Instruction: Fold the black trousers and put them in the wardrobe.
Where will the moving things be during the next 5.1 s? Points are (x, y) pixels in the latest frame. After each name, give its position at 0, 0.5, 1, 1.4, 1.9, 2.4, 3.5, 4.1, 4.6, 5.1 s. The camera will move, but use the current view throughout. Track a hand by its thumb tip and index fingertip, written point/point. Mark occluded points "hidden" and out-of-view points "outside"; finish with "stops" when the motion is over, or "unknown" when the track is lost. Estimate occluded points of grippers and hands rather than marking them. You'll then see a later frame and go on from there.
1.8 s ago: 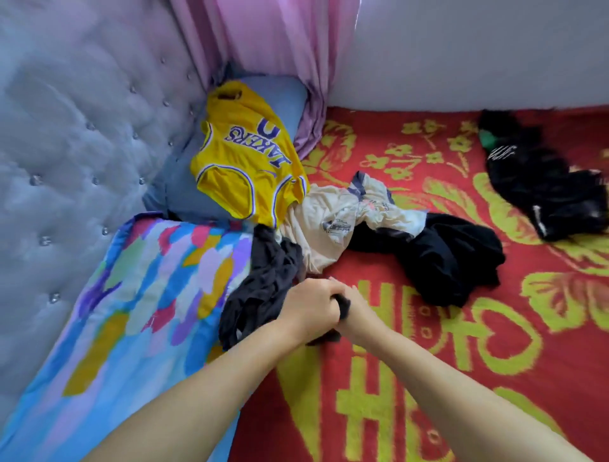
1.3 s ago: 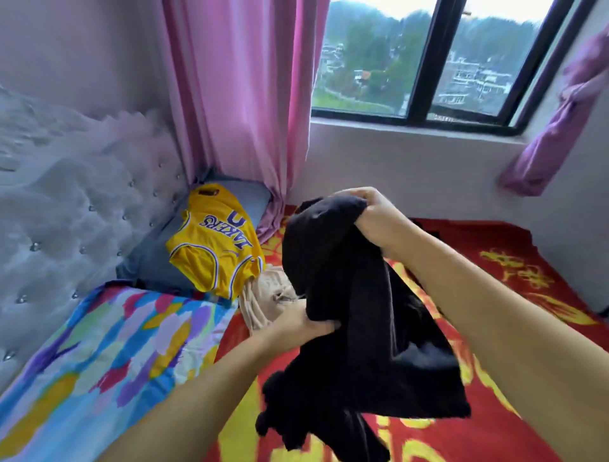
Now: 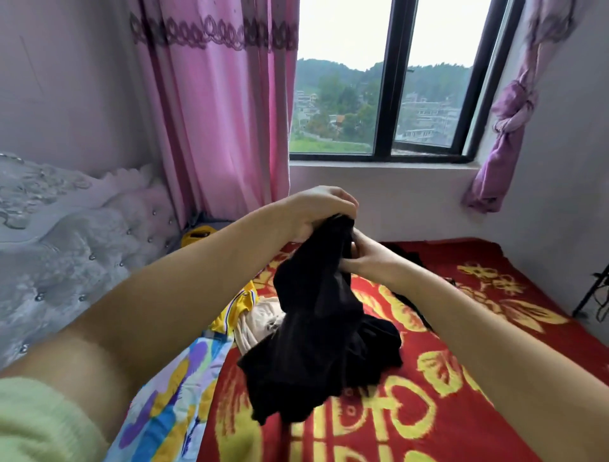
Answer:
black short-sleeved T-shirt: (309, 329) (329, 306) (309, 314) (281, 314) (304, 293) (321, 293) (298, 294) (263, 282) (264, 281) (259, 245)
left hand: (355, 217)/(359, 212) (326, 296)/(323, 264) (310, 230)/(312, 235) (290, 251)/(289, 253) (220, 229)/(234, 226) (222, 224)/(228, 228) (298, 197)/(299, 194) (229, 174)/(230, 174) (203, 197)/(201, 196) (221, 203)/(216, 196)
right hand: (326, 263)/(324, 233) (347, 209)/(336, 207) (319, 235)/(329, 192) (310, 187)/(301, 191) (358, 195)/(365, 206) (393, 212)/(395, 224) (329, 241)/(314, 229) (365, 258)/(366, 259) (350, 237)/(356, 241) (363, 237)/(354, 229)

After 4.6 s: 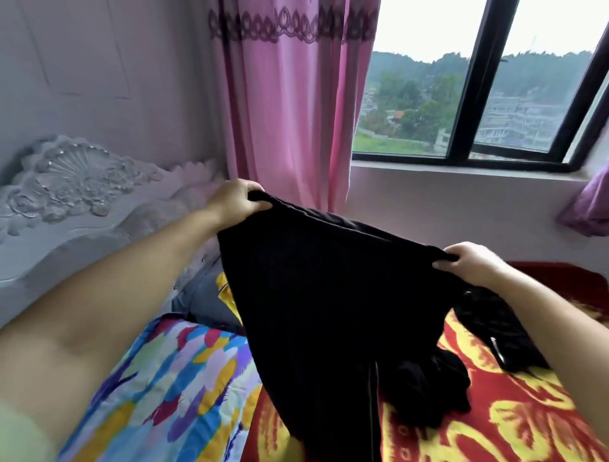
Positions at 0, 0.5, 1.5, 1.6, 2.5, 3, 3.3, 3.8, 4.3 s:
black short-sleeved T-shirt: (328, 305) (327, 264) outside outside outside (322, 417) (323, 417) outside outside
left hand: (270, 205)/(268, 204) (296, 219)/(290, 209) outside outside outside (312, 455)/(297, 429) outside outside outside
right hand: (434, 264)/(441, 269) (449, 264)/(437, 253) outside outside outside outside/(341, 429) outside outside outside

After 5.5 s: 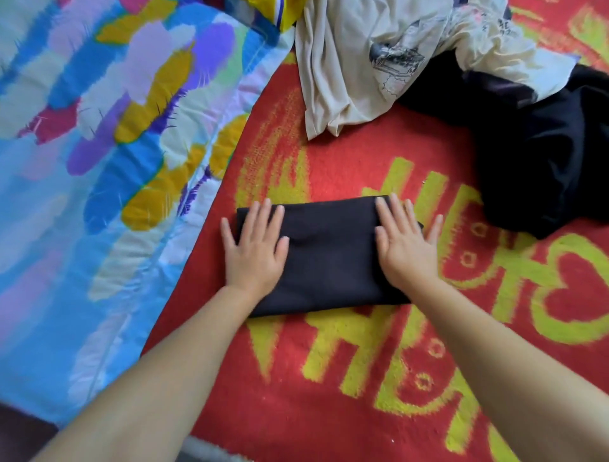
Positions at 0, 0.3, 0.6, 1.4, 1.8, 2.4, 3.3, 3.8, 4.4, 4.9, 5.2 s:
black short-sleeved T-shirt: (328, 255) (326, 254) (322, 256) (357, 227) (510, 90) hidden hidden hidden outside outside outside
left hand: (284, 243)/(278, 216) (313, 255)/(302, 217) (254, 285)/(233, 257) (284, 237)/(322, 182) (358, 84)/outside unknown
right hand: (378, 231)/(379, 205) (341, 239)/(344, 205) (388, 272)/(394, 239) (413, 223)/(380, 182) outside unknown

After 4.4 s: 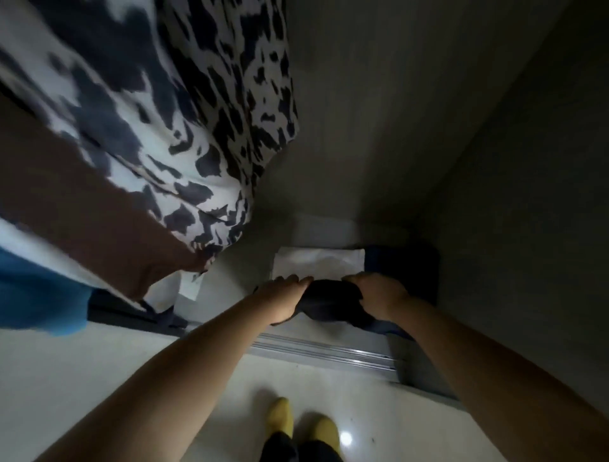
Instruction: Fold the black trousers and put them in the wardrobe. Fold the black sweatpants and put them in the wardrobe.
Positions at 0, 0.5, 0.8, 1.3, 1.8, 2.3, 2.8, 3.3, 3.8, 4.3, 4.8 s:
black short-sleeved T-shirt: (328, 300) (323, 265) (323, 276) (332, 284) (332, 284) (332, 284) hidden hidden hidden hidden hidden
left hand: (296, 301)/(311, 273) (292, 279)/(312, 254) (290, 301)/(314, 275) (327, 254)/(326, 243) (387, 213)/(387, 196) outside/(604, 278) unknown
right hand: (356, 294)/(339, 280) (343, 284)/(336, 258) (326, 308)/(331, 275) (348, 255)/(352, 250) (432, 217)/(432, 225) outside unknown

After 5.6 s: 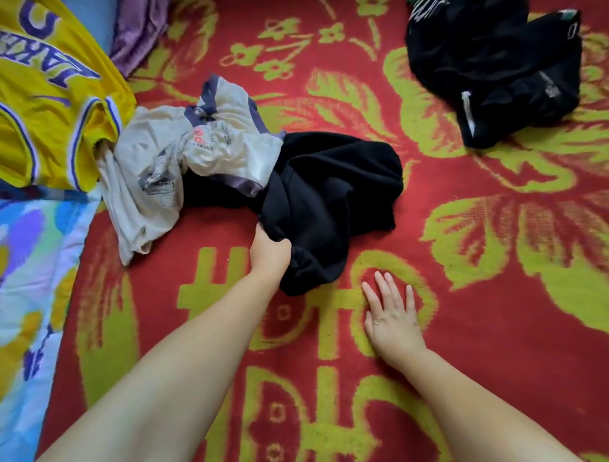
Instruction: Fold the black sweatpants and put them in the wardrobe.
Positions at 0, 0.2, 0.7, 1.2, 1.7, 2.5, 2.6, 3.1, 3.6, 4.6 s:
black long-sleeved sweater: (324, 205) (312, 238) (363, 381) hidden hidden hidden hidden hidden hidden hidden
left hand: (281, 244)/(271, 217) (288, 286)/(289, 252) unknown
right hand: (366, 309)/(365, 278) (364, 315)/(370, 268) outside/(581, 252) unknown

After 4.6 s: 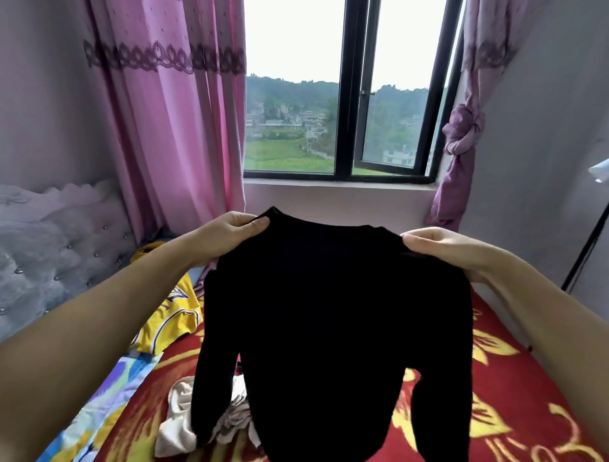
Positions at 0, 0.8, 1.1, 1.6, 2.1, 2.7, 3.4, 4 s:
black long-sleeved sweater: (328, 338) (329, 361) (349, 332) (349, 352) (390, 294) (346, 448) (339, 459) (333, 445)
left hand: (271, 218)/(280, 235) (322, 240)/(330, 243) (335, 240)/(333, 194) (375, 248)/(380, 247) (347, 243)/(351, 241) outside outside outside
right hand: (402, 247)/(392, 261) (319, 242)/(320, 249) (355, 254)/(335, 235) (386, 338)/(378, 328) (422, 281)/(415, 266) outside (447, 431)/(462, 438) (337, 395)/(341, 385)

